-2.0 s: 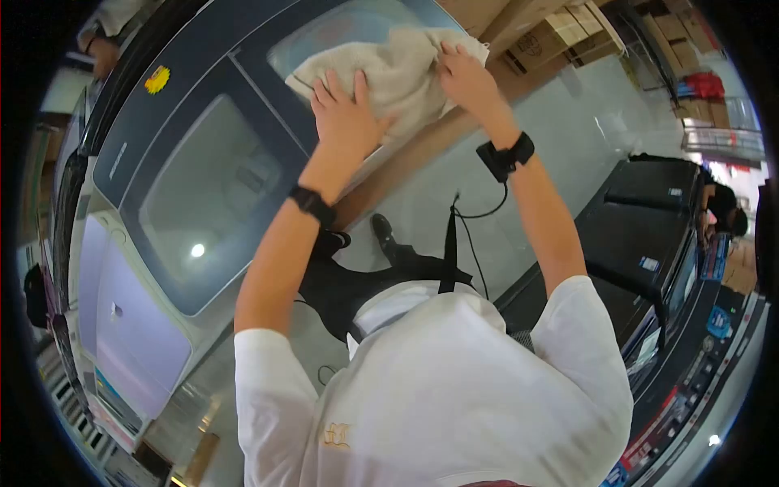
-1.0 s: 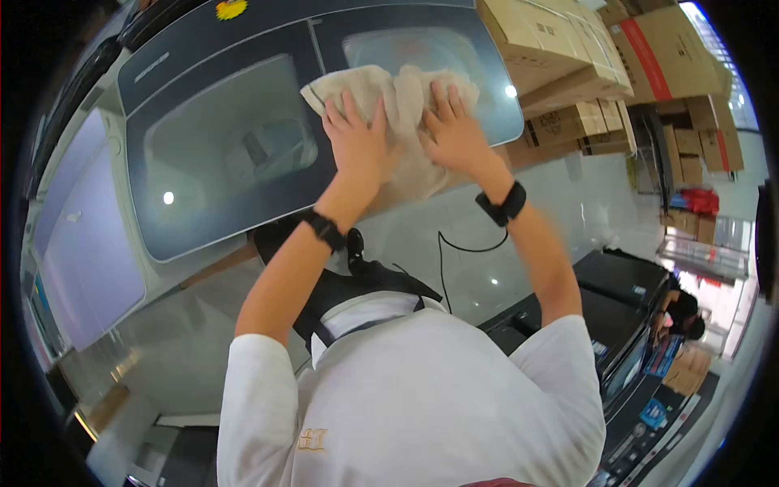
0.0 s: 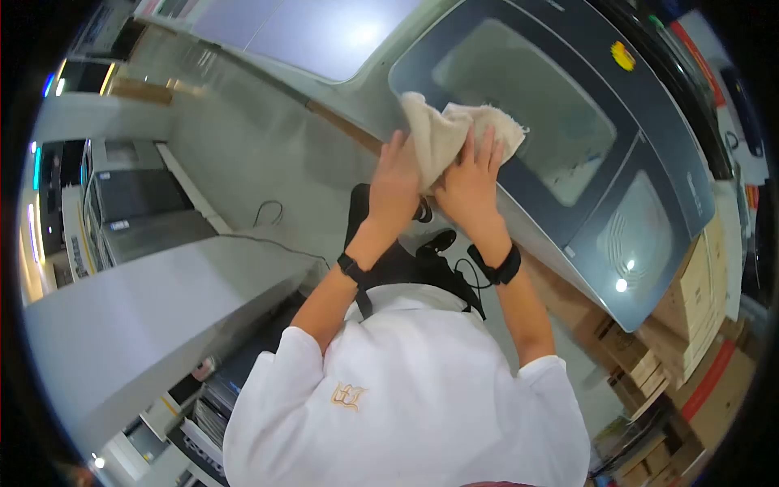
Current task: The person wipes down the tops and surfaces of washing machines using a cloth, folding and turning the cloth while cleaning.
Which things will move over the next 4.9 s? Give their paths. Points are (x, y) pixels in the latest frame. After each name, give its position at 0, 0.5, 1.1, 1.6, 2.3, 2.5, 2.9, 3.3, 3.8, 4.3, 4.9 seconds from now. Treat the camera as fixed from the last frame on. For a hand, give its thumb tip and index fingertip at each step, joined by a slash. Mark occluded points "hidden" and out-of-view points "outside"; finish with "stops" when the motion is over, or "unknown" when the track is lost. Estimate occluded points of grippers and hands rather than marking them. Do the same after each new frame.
beige cloth: (448, 134) (331, 44) (272, 25) (255, 17) outside outside outside outside (228, 17) (217, 20) (220, 23)
left hand: (411, 174)/(419, 145) (302, 70)/(303, 54) (255, 47)/(255, 31) (237, 25)/(235, 9) (216, 4)/outside outside outside (212, 17)/(221, 8) (208, 34)/(215, 26) (201, 28)/(208, 17) (220, 12)/(227, 2)
right hand: (437, 177)/(444, 139) (325, 84)/(332, 50) (270, 50)/(277, 27) (266, 12)/outside outside outside outside (212, 18)/(218, 12) (220, 33)/(229, 28) (235, 20)/(242, 20) (242, 18)/(248, 19)

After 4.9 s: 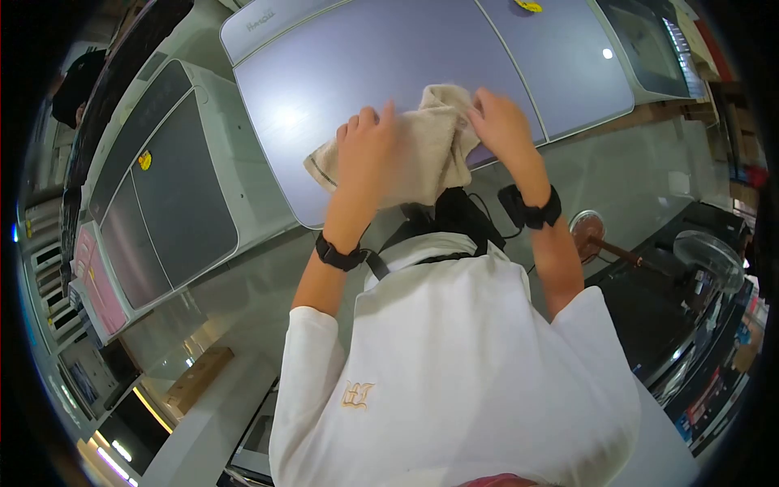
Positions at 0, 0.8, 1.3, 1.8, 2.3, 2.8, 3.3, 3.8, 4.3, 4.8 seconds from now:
beige cloth: (414, 150) (419, 164) (418, 156) (411, 143) (415, 116) (419, 106) (415, 101) (508, 61) (514, 59) (508, 54)
left hand: (395, 134)/(391, 108) (389, 161)/(383, 146) (375, 150)/(392, 140) (343, 135)/(362, 132) (402, 185)/(394, 146) (404, 161)/(385, 125) (424, 163)/(396, 129) (519, 100)/(499, 61) (522, 116)/(496, 79) (533, 113)/(507, 74)
right hand: (472, 109)/(481, 105) (448, 135)/(467, 126) (463, 131)/(460, 119) (479, 125)/(484, 111) (453, 160)/(450, 121) (446, 144)/(445, 103) (455, 147)/(447, 118) (534, 51)/(517, 34) (553, 98)/(549, 63) (547, 99)/(542, 65)

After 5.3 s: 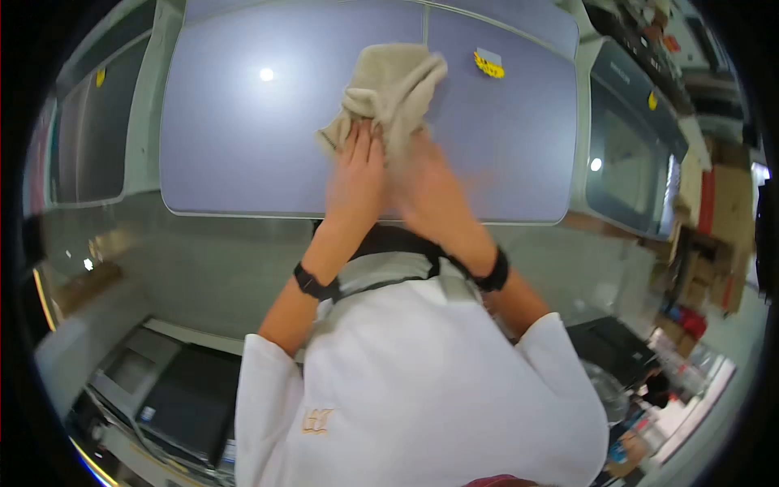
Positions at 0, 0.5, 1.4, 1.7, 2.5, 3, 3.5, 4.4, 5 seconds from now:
beige cloth: (389, 100) (258, 151) (112, 204) (67, 219) (91, 159) (90, 160) (87, 164) (87, 154) (103, 113)
left hand: (383, 167)/(376, 127) (251, 186)/(228, 162) (122, 231)/(113, 217) (78, 250)/(67, 238) (90, 176)/(88, 161) (87, 187)/(87, 169) (88, 194)/(83, 170) (85, 186)/(85, 164) (101, 136)/(110, 126)
right hand: (399, 196)/(404, 151) (309, 207)/(291, 175) (123, 204)/(108, 189) (83, 214)/(61, 201) (103, 168)/(101, 161) (97, 182)/(98, 162) (97, 175)/(95, 155) (96, 169)/(93, 157) (107, 131)/(110, 119)

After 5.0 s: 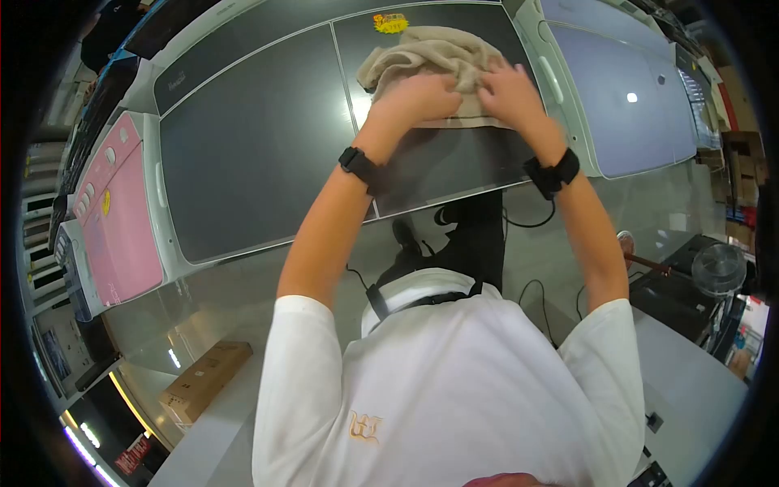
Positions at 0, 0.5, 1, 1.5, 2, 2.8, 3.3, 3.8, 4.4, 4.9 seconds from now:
beige cloth: (436, 71) (432, 98) (419, 130) (393, 136) (363, 151) (360, 150) (319, 168) (374, 149) (399, 157) (400, 153)
left hand: (447, 100)/(446, 93) (449, 155)/(451, 119) (436, 209)/(440, 171) (408, 211)/(407, 180) (371, 221)/(367, 189) (346, 220)/(344, 189) (305, 213)/(291, 190) (362, 188)/(347, 157) (360, 190)/(348, 159) (370, 201)/(358, 168)
right hand: (482, 92)/(474, 79) (489, 112)/(484, 89) (484, 154)/(478, 132) (433, 167)/(420, 150) (425, 183)/(415, 169) (442, 169)/(436, 161) (375, 220)/(350, 198) (447, 137)/(459, 110) (511, 118)/(517, 104) (445, 167)/(459, 127)

